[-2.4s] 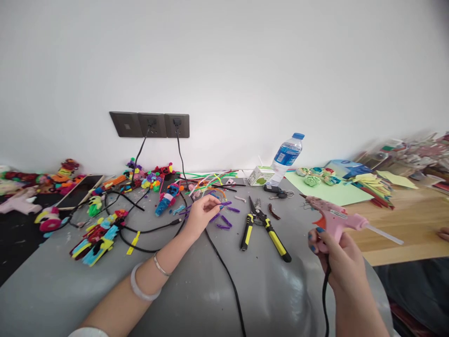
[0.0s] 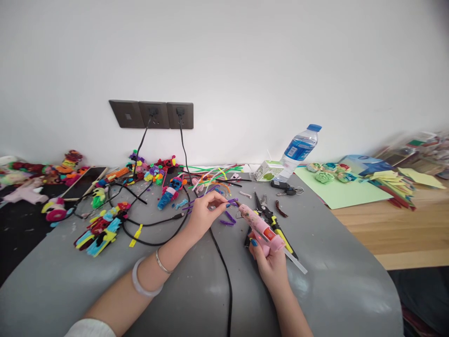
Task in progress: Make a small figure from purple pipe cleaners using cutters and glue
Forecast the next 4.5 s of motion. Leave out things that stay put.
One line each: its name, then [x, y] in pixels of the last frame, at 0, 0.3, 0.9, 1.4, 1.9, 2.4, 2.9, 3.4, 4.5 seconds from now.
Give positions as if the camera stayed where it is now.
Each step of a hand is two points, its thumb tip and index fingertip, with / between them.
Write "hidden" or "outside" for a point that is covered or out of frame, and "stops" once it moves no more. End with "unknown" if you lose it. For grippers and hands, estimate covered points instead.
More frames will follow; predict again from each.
pink hot glue gun: hidden [264, 231] [266, 231] [266, 230] [273, 228] [363, 236] [330, 229] hidden [329, 234]
yellow and black cutters: [268, 219] [268, 219] [268, 219] [268, 219] [268, 219] [268, 219] [268, 219] [268, 219] [285, 221]

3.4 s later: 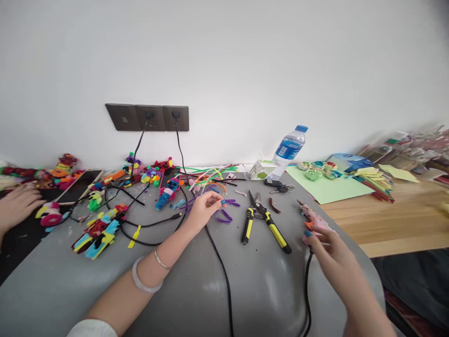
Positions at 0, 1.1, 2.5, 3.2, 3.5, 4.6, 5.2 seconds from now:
yellow and black cutters: [260, 215] [277, 216] [248, 242] [248, 242] [248, 242] [249, 239] [251, 236]
left hand: [225, 202]/[222, 201] [224, 200]/[220, 200] [221, 201]/[221, 201] [221, 201]/[222, 202] [221, 201]/[222, 201] [223, 201]/[222, 198] [222, 195]/[227, 209]

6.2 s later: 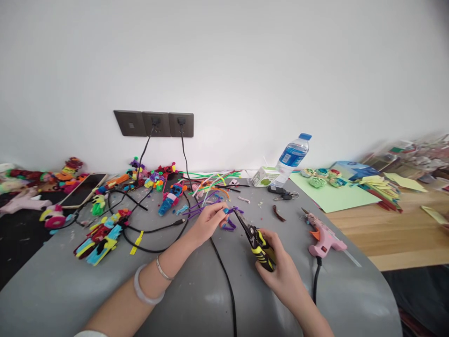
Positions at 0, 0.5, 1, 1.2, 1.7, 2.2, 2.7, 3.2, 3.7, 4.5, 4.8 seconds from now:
yellow and black cutters: [257, 245] [257, 245] [256, 245] [257, 244] [254, 246] [254, 248] [255, 243] [269, 228] [259, 232] [250, 238] [245, 241]
short purple pipe cleaner piece: [230, 210] [231, 208] [230, 207] [221, 198] [230, 206] [230, 208] [233, 204] [254, 190] [238, 200] [222, 211] [216, 216]
left hand: [228, 209]/[223, 221] [227, 208]/[223, 220] [227, 205]/[221, 217] [220, 198]/[218, 209] [225, 206]/[222, 216] [225, 207]/[222, 219] [214, 192]/[221, 205] [217, 194]/[223, 206] [227, 219]/[229, 224] [226, 225]/[227, 231] [225, 225]/[228, 228]
right hand: [261, 261]/[255, 235] [261, 263]/[253, 237] [261, 268]/[251, 231] [261, 267]/[251, 231] [260, 271]/[247, 238] [259, 269]/[246, 243] [253, 261]/[246, 244] [260, 235]/[262, 233] [252, 239]/[254, 239] [248, 246]/[249, 243] [248, 251]/[245, 245]

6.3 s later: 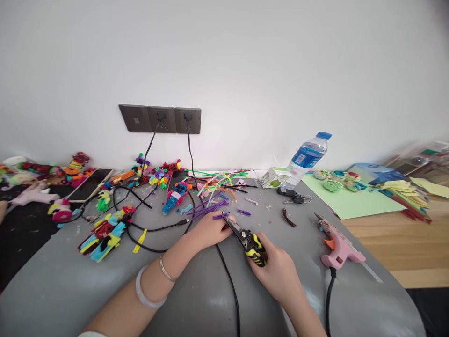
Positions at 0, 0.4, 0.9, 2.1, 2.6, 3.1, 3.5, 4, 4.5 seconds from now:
yellow and black cutters: [252, 244] [252, 243] [252, 244] [251, 245] [251, 245] [251, 245] [251, 245] [262, 243] [260, 241]
short purple pipe cleaner piece: [222, 216] [222, 215] [222, 216] [220, 217] [220, 218] [219, 218] [219, 218] [237, 208] [236, 208]
left hand: [232, 227]/[233, 231] [232, 227]/[233, 231] [231, 227]/[234, 230] [231, 228]/[235, 231] [230, 227]/[235, 230] [230, 227]/[235, 230] [230, 228]/[234, 230] [234, 219]/[233, 226] [232, 211]/[233, 216]

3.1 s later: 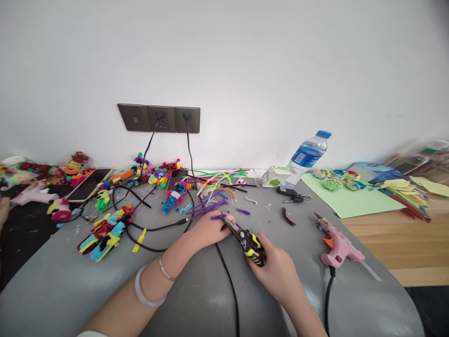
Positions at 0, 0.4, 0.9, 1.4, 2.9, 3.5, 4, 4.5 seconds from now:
yellow and black cutters: [250, 244] [251, 244] [262, 242] [260, 240] [300, 240] [303, 238] [302, 236] [279, 233]
short purple pipe cleaner piece: [219, 217] [219, 217] [236, 207] [235, 207] [236, 218] stops
left hand: [230, 227]/[234, 230] [230, 227]/[234, 229] [233, 218]/[232, 225] [231, 211]/[233, 216] [230, 215]/[241, 215] [228, 215]/[241, 215] [216, 205]/[225, 202] [211, 206]/[214, 207]
right hand: [254, 256]/[252, 249] [254, 255]/[252, 249] [257, 250]/[258, 248] [257, 250]/[257, 246] [286, 247]/[279, 229] [290, 247]/[280, 230] [298, 240]/[277, 231] [269, 238]/[281, 232]

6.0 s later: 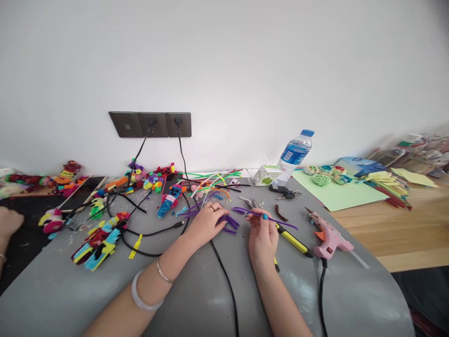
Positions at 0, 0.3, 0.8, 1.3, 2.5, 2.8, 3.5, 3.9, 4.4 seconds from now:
short purple pipe cleaner piece: [233, 221] [231, 222] [234, 211] [234, 212] [233, 214] stops
long purple pipe cleaner: [265, 217] [264, 221] [259, 221] [257, 221] [253, 225] stops
left hand: [225, 220]/[231, 215] [226, 222]/[230, 222] [228, 215]/[230, 212] [232, 216]/[232, 213] [230, 208]/[227, 209] [231, 209]/[227, 209] [230, 209]/[226, 208] [232, 210]/[227, 211] [233, 211]/[229, 212]
right hand: [263, 214]/[255, 212] [255, 212]/[252, 215] [247, 214]/[246, 216] [245, 214]/[244, 216] [238, 219]/[238, 219] [238, 218]/[238, 220] [239, 218]/[238, 220] [238, 220]/[236, 223] [238, 222]/[236, 226]

